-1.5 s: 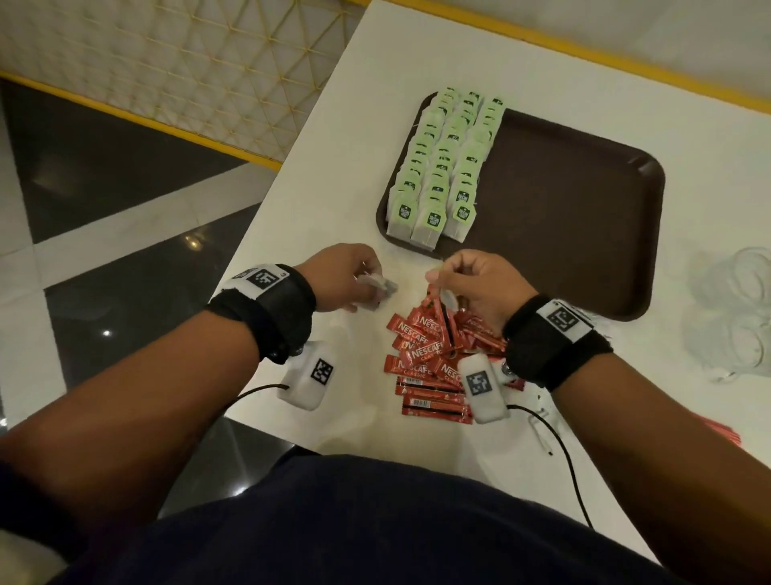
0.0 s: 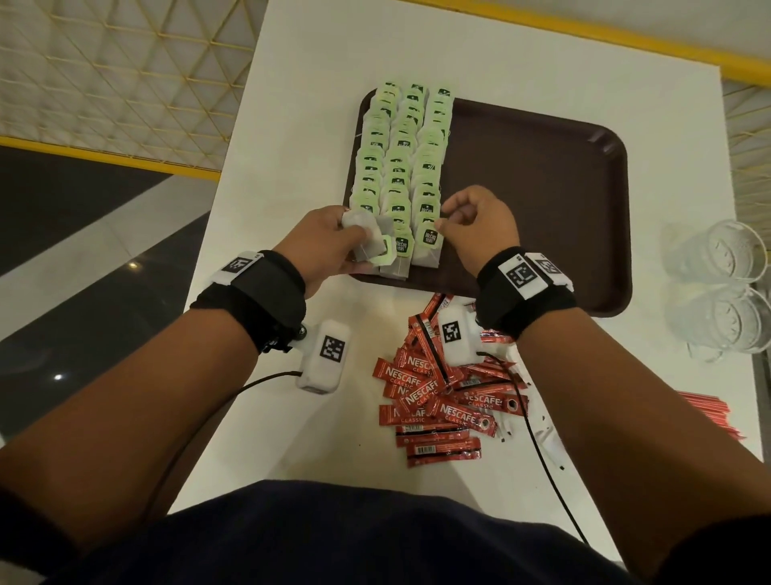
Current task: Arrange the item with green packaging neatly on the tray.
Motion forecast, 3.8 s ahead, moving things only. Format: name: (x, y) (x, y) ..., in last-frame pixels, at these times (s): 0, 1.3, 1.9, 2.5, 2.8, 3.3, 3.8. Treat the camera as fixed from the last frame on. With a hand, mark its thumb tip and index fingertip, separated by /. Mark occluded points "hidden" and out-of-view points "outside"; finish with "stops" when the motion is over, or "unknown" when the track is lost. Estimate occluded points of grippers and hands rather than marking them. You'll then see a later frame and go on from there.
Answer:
green-tagged tea bag: (428, 244) (426, 260) hidden hidden hidden hidden hidden
green-tagged tea bag: (364, 232) (374, 249) (417, 249) (427, 248) (427, 260) stops
left hand: (368, 235)/(370, 227) (373, 253)/(371, 237) (421, 266)/(404, 251) (415, 245)/(411, 246) (377, 230)/(376, 228) (347, 225)/(352, 224) (347, 220)/(355, 216)
right hand: (438, 221)/(445, 213) (429, 239)/(432, 231) (421, 233)/(430, 241) (434, 250)/(438, 248) (429, 263)/(440, 260) (439, 223)/(455, 220) (445, 202)/(430, 241)

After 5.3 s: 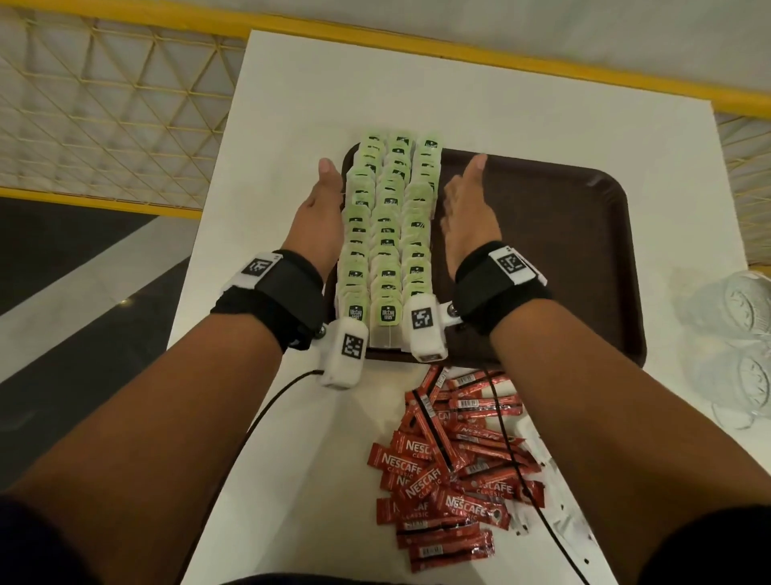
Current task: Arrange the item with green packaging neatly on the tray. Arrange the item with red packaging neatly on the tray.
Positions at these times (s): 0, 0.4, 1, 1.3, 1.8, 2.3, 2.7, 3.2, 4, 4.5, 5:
red Nescafe sachet: hidden hidden hidden hidden hidden hidden hidden (554, 368) (458, 255) (486, 171) (473, 173)
red Nescafe sachet: hidden hidden hidden hidden hidden hidden hidden (622, 426) (452, 229) (443, 204) (431, 180)
left hand: (326, 164)/(351, 178) (328, 153)/(363, 176) (332, 156)/(353, 175) (335, 151)/(351, 167) (472, 365)/(471, 359) (431, 446)/(450, 430) (436, 428)/(434, 416) (473, 324)/(480, 330) (438, 195)/(439, 186) (432, 159)/(437, 175) (407, 181)/(415, 172)
right hand: (473, 142)/(441, 188) (472, 127)/(446, 175) (456, 110)/(439, 153) (478, 119)/(460, 162) (493, 394)/(490, 382) (494, 467)/(492, 442) (496, 447)/(503, 443) (539, 376)/(527, 368) (467, 290)/(469, 278) (519, 191)/(511, 190) (496, 174)/(496, 181)

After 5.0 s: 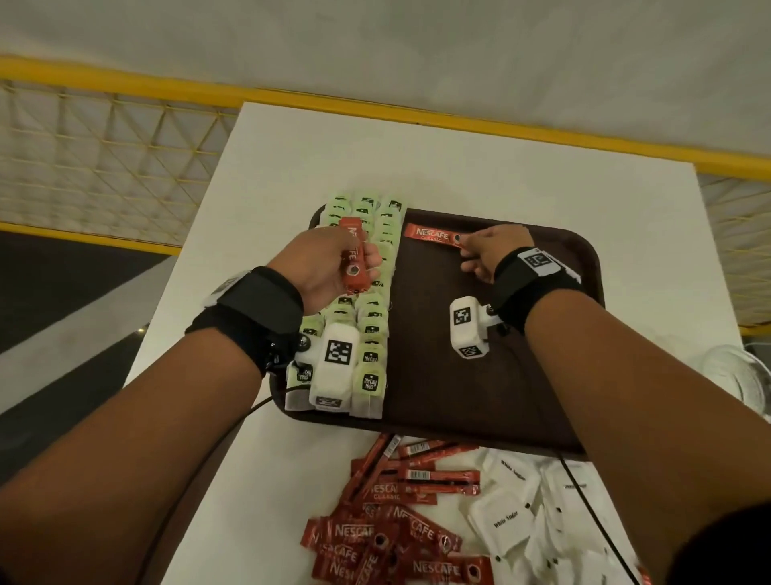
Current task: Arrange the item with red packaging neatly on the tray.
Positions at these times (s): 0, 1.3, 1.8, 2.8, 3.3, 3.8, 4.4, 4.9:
red Nescafe sachet: (354, 255) (403, 235) (426, 246) stops
red Nescafe sachet: hidden (362, 233) (367, 254) (378, 283) (383, 259) (432, 257) stops
red Nescafe sachet: hidden (381, 234) hidden hidden hidden (359, 288) (354, 282) (407, 270)
left hand: (359, 245)/(367, 237) (402, 229)/(396, 240) (391, 247)/(384, 269) (388, 267)/(394, 271) (386, 244)/(385, 255) (359, 254)/(373, 260) (351, 254)/(363, 264) (398, 278)/(399, 265)
right hand: (461, 235)/(462, 242) (390, 266)/(399, 265) (452, 257)/(448, 249) (404, 250)/(410, 256) (391, 287)/(395, 289) (458, 258)/(455, 256) (438, 258)/(465, 254) (418, 255)/(415, 274)

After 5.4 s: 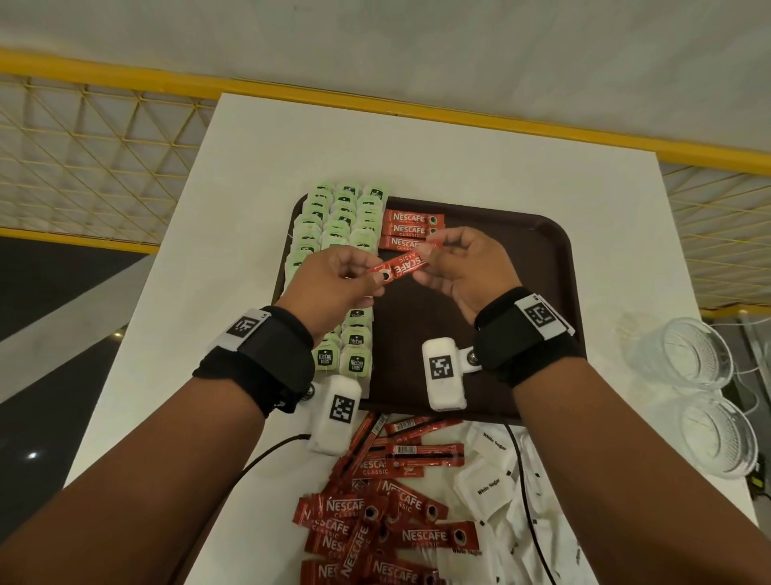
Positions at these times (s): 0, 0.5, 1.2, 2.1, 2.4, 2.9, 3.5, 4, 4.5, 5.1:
red Nescafe sachet: (401, 265) (388, 241) (412, 261) stops
red Nescafe sachet: hidden hidden hidden hidden hidden hidden (411, 464) (412, 396) (410, 333) (405, 283)
red Nescafe sachet: hidden hidden hidden hidden hidden hidden hidden (337, 411) (377, 324) (330, 273)
red Nescafe sachet: hidden hidden hidden hidden hidden hidden hidden (354, 333) (379, 292) (330, 252)
red Nescafe sachet: hidden hidden hidden hidden hidden hidden hidden (347, 324) (374, 281) (319, 245)
left hand: (381, 277)/(381, 266) (392, 258)/(387, 256) (347, 271)/(349, 269) (361, 429)/(353, 428) (379, 475)/(362, 428) (353, 476)/(349, 443) (343, 451)/(346, 434) (354, 369)/(370, 372) (381, 315)/(385, 317) (334, 271)/(347, 276)
right hand: (421, 250)/(428, 240) (403, 265)/(403, 261) (429, 260)/(446, 260) (433, 458)/(427, 436) (444, 462)/(436, 437) (432, 479)/(438, 482) (415, 485)/(428, 477) (422, 418)/(433, 409) (432, 338)/(437, 325) (424, 278)/(444, 273)

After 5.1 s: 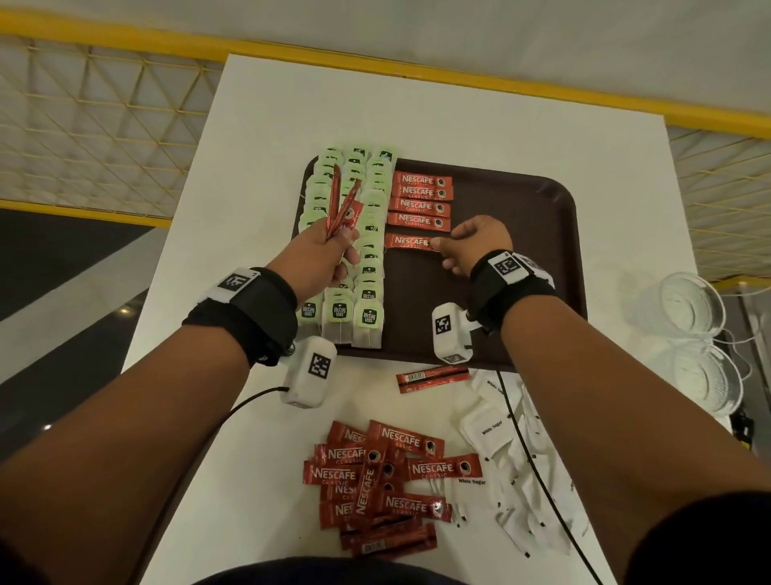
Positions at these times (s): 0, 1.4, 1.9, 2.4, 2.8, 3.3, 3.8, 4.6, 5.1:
red Nescafe sachet: (349, 220) (425, 249) (418, 255) stops
red Nescafe sachet: (345, 209) (371, 234) (361, 224) (378, 237) (403, 268) (412, 273) (409, 277) (424, 276) (417, 264)
red Nescafe sachet: (334, 201) (367, 221) (358, 223) (374, 238) (383, 235) (397, 264) (395, 237) (344, 229) (352, 245)
left hand: (348, 226)/(360, 233) (370, 251)/(380, 267) (367, 256)/(351, 269) (373, 271)/(357, 281) (390, 242)/(376, 274) (399, 275)/(389, 282) (402, 255)/(399, 252) (351, 247)/(345, 262) (329, 261)/(348, 267)
right hand: (433, 237)/(452, 233) (455, 251)/(455, 249) (441, 254)/(450, 257) (435, 215)/(438, 240) (419, 263)/(417, 252) (443, 251)/(439, 241) (414, 253)/(416, 250) (439, 272)/(448, 271) (434, 252)/(455, 249)

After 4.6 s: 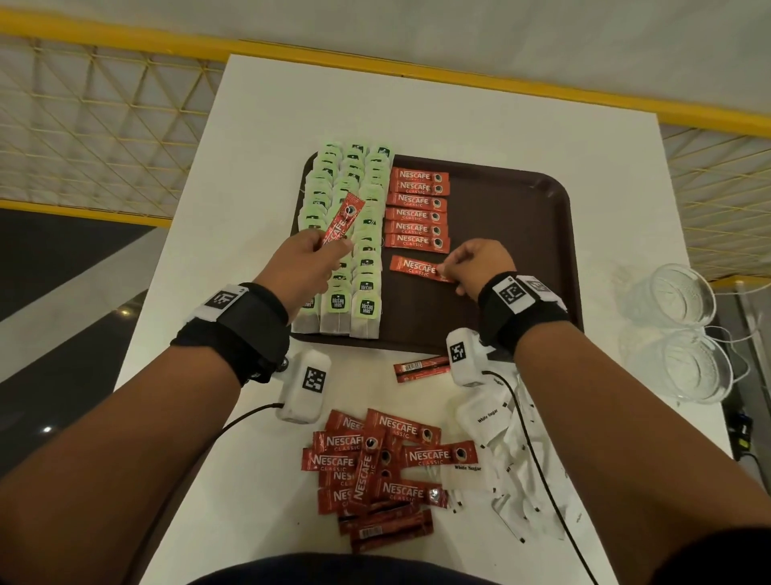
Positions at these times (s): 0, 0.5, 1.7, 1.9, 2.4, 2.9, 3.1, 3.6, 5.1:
red Nescafe sachet: (342, 221) (350, 237) (417, 274) stops
bunch of red Nescafe sachets: hidden hidden hidden hidden (352, 465) (361, 460) (362, 453) (364, 442) (363, 287)
red Nescafe sachet: hidden hidden hidden hidden hidden hidden hidden (398, 454) (411, 295)
left hand: (349, 238)/(343, 253) (327, 252)/(346, 259) (338, 276)/(341, 282) (329, 286)/(334, 292) (369, 417)/(365, 393) (373, 476)/(359, 411) (366, 464)/(360, 408) (359, 448)/(358, 409) (389, 279)/(381, 259)
right hand: (436, 265)/(444, 264) (430, 245)/(451, 243) (432, 275)/(447, 286) (428, 274)/(448, 284) (401, 372)/(416, 367) (414, 428)/(413, 415) (411, 428)/(411, 416) (415, 425)/(413, 414) (430, 297)/(429, 294)

